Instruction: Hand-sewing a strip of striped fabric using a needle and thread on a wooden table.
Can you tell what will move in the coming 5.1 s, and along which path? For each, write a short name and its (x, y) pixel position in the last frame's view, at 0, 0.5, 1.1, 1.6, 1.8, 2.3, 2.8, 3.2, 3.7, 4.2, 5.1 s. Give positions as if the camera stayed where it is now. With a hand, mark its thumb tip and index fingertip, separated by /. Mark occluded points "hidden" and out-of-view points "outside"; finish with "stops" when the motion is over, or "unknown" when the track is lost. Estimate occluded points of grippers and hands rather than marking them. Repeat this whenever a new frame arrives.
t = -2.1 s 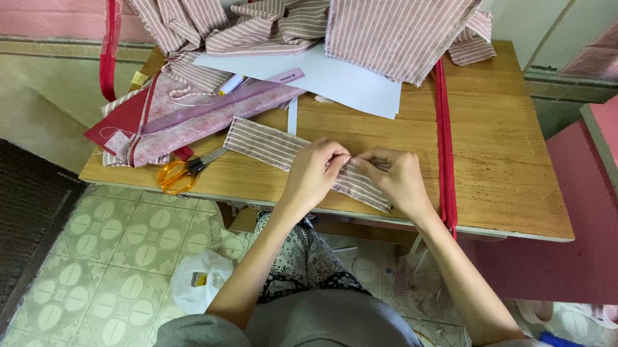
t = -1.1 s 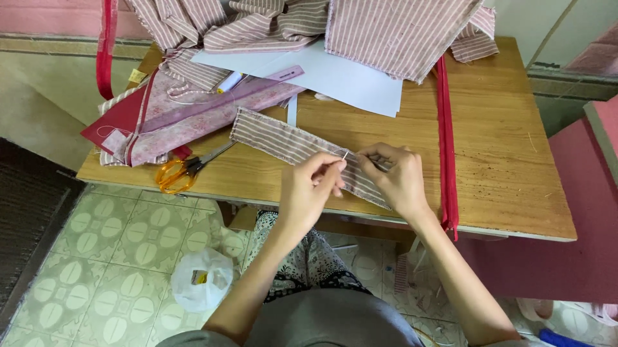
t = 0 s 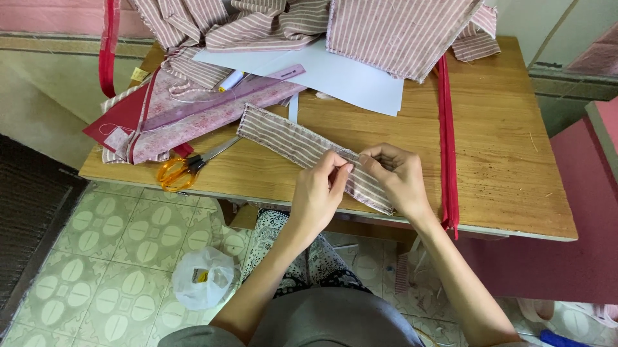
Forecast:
striped fabric strip: (317, 154) (315, 154) (327, 164) (326, 162) (331, 159) (337, 157) (341, 157) (330, 165) (330, 163) (332, 174) (334, 162)
sewing needle: (351, 163) (351, 161) (330, 123) (298, 129) (347, 162) (351, 166) (352, 163) (356, 163) (350, 164) (342, 150) (296, 145)
short piece of white thread: hidden hidden (348, 157) (334, 150) (352, 149) (352, 149) (354, 149) (352, 153) (350, 158) (343, 159) (329, 162)
left hand: (348, 168)/(346, 172) (345, 166)/(345, 170) (326, 124)/(336, 129) (292, 133)/(301, 126) (341, 165)/(343, 165) (344, 168)/(345, 166) (343, 163)/(345, 161) (352, 163)/(347, 162) (348, 170)/(344, 156) (338, 152)/(346, 148) (293, 146)/(312, 126)
right hand: (361, 159)/(357, 159) (357, 161)/(358, 158) (357, 172)/(363, 170) (363, 166)/(365, 169) (367, 164)/(370, 167) (367, 166)/(371, 169) (366, 168)/(368, 172) (348, 178)/(352, 176) (353, 175)/(354, 176) (348, 176)/(350, 178) (362, 169)/(363, 173)

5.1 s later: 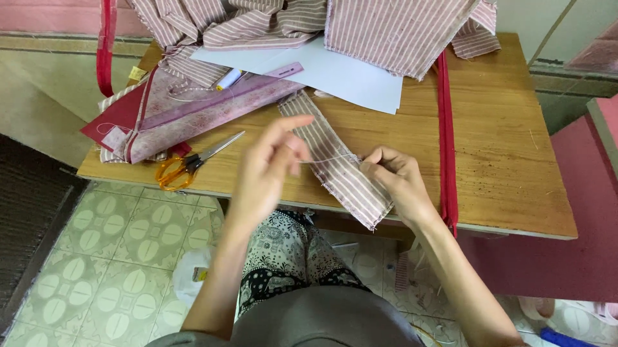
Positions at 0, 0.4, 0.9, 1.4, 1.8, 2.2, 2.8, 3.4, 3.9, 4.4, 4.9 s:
striped fabric strip: (332, 160) (336, 160) (339, 161) (335, 168) (330, 171) (330, 172) (329, 171) (341, 170) stops
orange-handled scissors: (193, 163) (193, 163) (193, 163) (193, 163) (193, 163) (193, 163) (193, 163) (193, 163) (194, 165) (178, 177) (291, 195)
sewing needle: (295, 143) (349, 166) (351, 165) (351, 163) (349, 156) (346, 160) (262, 102) (333, 103) (409, 98) stops
short piece of white thread: (328, 160) (353, 153) (355, 155) (353, 157) (351, 159) (345, 147) (322, 155) (358, 160) (396, 151) stops
left hand: (292, 144)/(311, 123) (342, 170)/(343, 169) (344, 166)/(345, 165) (348, 164)/(347, 154) (347, 155)/(351, 153) (345, 165)/(338, 142) (255, 101)/(276, 103) (332, 106)/(339, 100) (193, 182)/(189, 165) (147, 191)/(163, 173) (279, 218)/(278, 203)
right hand: (362, 167)/(363, 171) (367, 165)/(370, 171) (364, 167)/(368, 171) (353, 174)/(358, 178) (353, 176)/(358, 177) (351, 177)/(355, 178) (353, 174)/(355, 172) (350, 140)/(342, 142) (418, 88)/(405, 96) (423, 93)/(405, 97) (424, 91)/(405, 95)

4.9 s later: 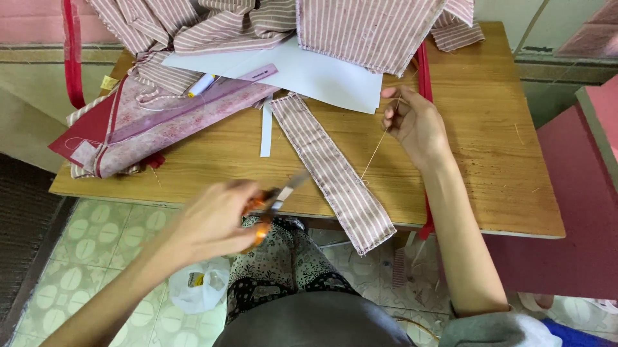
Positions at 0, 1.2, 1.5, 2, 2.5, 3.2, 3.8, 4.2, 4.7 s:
orange-handled scissors: (268, 204) (190, 165) (132, 146) stops
sewing needle: (392, 97) (364, 100) (285, 122) (260, 124) (196, 135) (205, 161) (199, 150) (198, 138) (208, 140)
white thread spool with yellow end: (201, 86) (201, 86) (201, 86) (201, 86) (201, 86) (201, 86) (170, 80) (143, 63) (143, 63)
short piece of white thread: (376, 149) (368, 140) (279, 156) (246, 132) (408, 105) (403, 108) stops
long piece of white thread: hidden hidden hidden hidden hidden hidden hidden (201, 119) (200, 134)
left hand: (260, 227)/(259, 212) (191, 186)/(172, 181) (246, 128)/(258, 124) (261, 137)/(262, 136) (197, 143)/(199, 136) (201, 170)/(208, 155) (196, 156)/(204, 149) (198, 142)/(198, 133) (211, 148)/(204, 137)
right hand: (405, 88)/(385, 93) (388, 99)/(362, 105) (287, 131)/(268, 159) (286, 117)/(270, 125) (436, 97)/(449, 28) (218, 103)/(204, 106) (195, 98)/(195, 99) (208, 124)/(206, 126) (202, 132)/(200, 137)

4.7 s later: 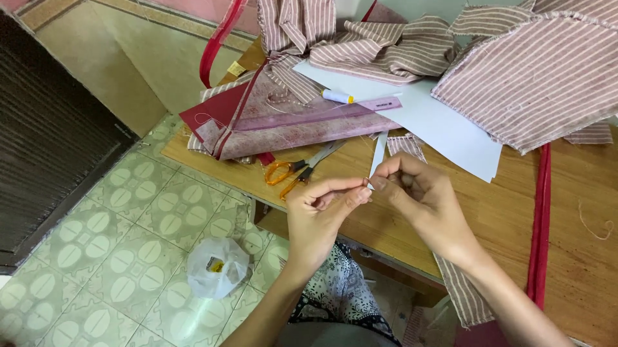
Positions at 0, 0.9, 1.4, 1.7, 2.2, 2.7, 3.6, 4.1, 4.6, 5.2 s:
sewing needle: (369, 187) (371, 190) (372, 190) (373, 190) (373, 188) (369, 190) (308, 213) (173, 283) (80, 279) (96, 302)
white thread spool with yellow end: (338, 96) (338, 96) (338, 96) (338, 96) (338, 96) (338, 96) (314, 103) (310, 104) (302, 104) (312, 103)
long piece of white thread: (370, 181) (370, 181) (371, 181) (372, 181) (372, 180) (371, 185) (305, 156) (250, 178) (204, 187) (210, 200)
left hand: (369, 196)/(366, 182) (375, 196)/(372, 184) (372, 196)/(371, 183) (374, 195)/(372, 183) (372, 192)/(370, 182) (361, 193)/(365, 198) (307, 218)/(311, 215) (173, 286)/(179, 282) (58, 308)/(75, 299) (134, 252)/(131, 280)
right hand: (374, 181)/(367, 183) (380, 183)/(370, 190) (379, 183)/(371, 191) (378, 183)/(372, 187) (377, 187)/(373, 189) (383, 188)/(375, 191) (303, 83)/(298, 79) (308, 84)/(308, 86) (306, 100)/(307, 98) (161, 302)/(134, 252)

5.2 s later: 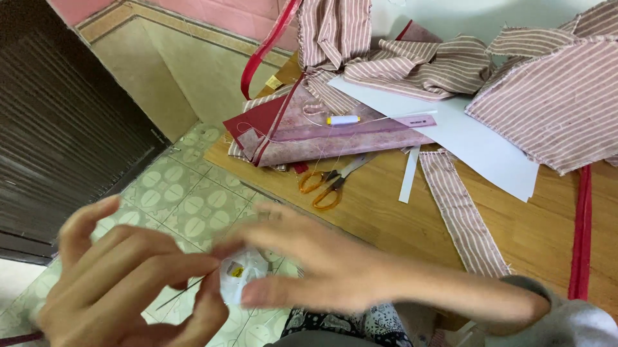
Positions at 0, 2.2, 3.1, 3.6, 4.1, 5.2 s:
orange-handled scissors: (334, 178) (341, 191) (347, 198) stops
sewing needle: (180, 293) hidden hidden (591, 240) (456, 268) (479, 278)
long piece of white thread: (275, 207) hidden (602, 222) (524, 264) (550, 279) (561, 280)
left hand: (210, 250)/(208, 276) (336, 197)/(321, 195) (460, 249)/(475, 271) (453, 261)/(468, 281) (441, 259)/(449, 283) (438, 252)/(441, 267)
right hand: (244, 297)/(205, 250) outside unknown

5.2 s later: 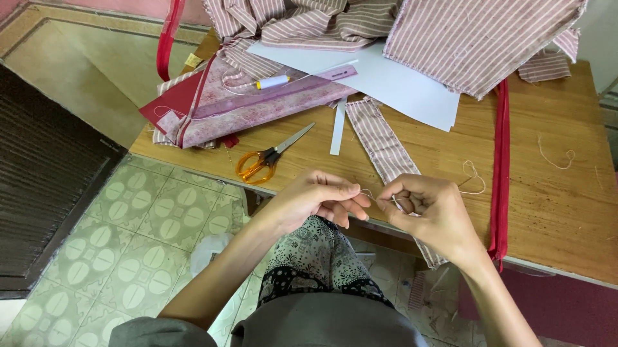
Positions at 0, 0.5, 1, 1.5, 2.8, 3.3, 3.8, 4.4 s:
sewing needle: (395, 202) (397, 203) (393, 199) (383, 206) (398, 201) (420, 203) (504, 161) (421, 185)
long piece of white thread: (462, 187) (464, 187) (464, 186) (459, 189) (466, 181) (381, 194) (358, 141) (380, 214)
left hand: (360, 188)/(368, 202) (365, 203)/(371, 211) (361, 198)/(364, 210) (373, 194)/(378, 189) (379, 205)/(357, 205) (353, 180)/(361, 181) (225, 124)/(232, 123) (306, 167)/(323, 154)
right hand: (377, 209)/(380, 203) (379, 209)/(379, 204) (375, 207)/(369, 202) (367, 209)/(364, 212) (381, 195)/(373, 200) (396, 199)/(388, 206) (490, 166)/(487, 161) (443, 183)/(415, 177)

